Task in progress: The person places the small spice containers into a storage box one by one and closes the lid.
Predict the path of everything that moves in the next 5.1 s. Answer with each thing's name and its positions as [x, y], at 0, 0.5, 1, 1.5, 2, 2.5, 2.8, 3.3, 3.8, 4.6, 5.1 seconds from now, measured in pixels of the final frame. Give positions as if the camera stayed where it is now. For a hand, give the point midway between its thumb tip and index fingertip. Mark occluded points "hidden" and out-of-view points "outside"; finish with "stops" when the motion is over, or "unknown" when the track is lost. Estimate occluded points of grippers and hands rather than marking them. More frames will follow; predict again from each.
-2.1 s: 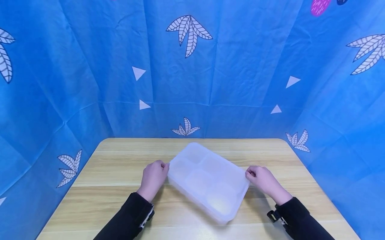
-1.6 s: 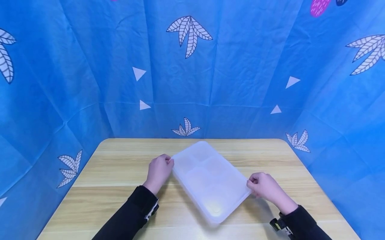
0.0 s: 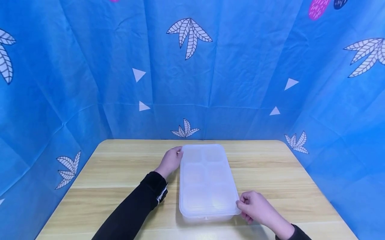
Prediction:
left hand: [178, 149] [177, 150] [176, 160] [175, 168] [178, 171] [177, 170] [178, 169] [178, 170] [178, 169] [178, 171] [176, 173]
right hand: [235, 208] [234, 206] [232, 190] [228, 171] [224, 166] stops

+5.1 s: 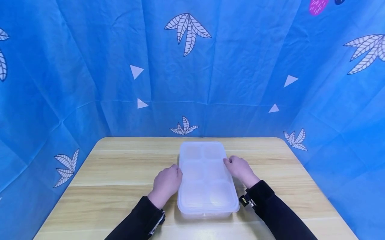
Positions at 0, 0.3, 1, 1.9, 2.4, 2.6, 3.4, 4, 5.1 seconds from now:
left hand: [175, 171] [173, 176] [177, 201] [177, 200] [169, 195] [166, 191] [162, 175] [163, 162] [168, 151]
right hand: [223, 164] [223, 159] [217, 145] [215, 144] [221, 148] [225, 151] [236, 162] [242, 172] [242, 187]

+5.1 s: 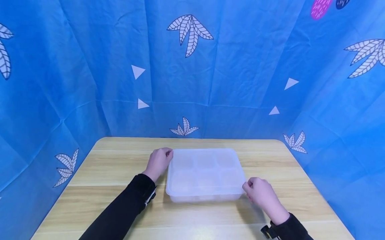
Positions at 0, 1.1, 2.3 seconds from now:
left hand: [168, 152] [162, 160] [166, 173]
right hand: [243, 189] [240, 171] [235, 166]

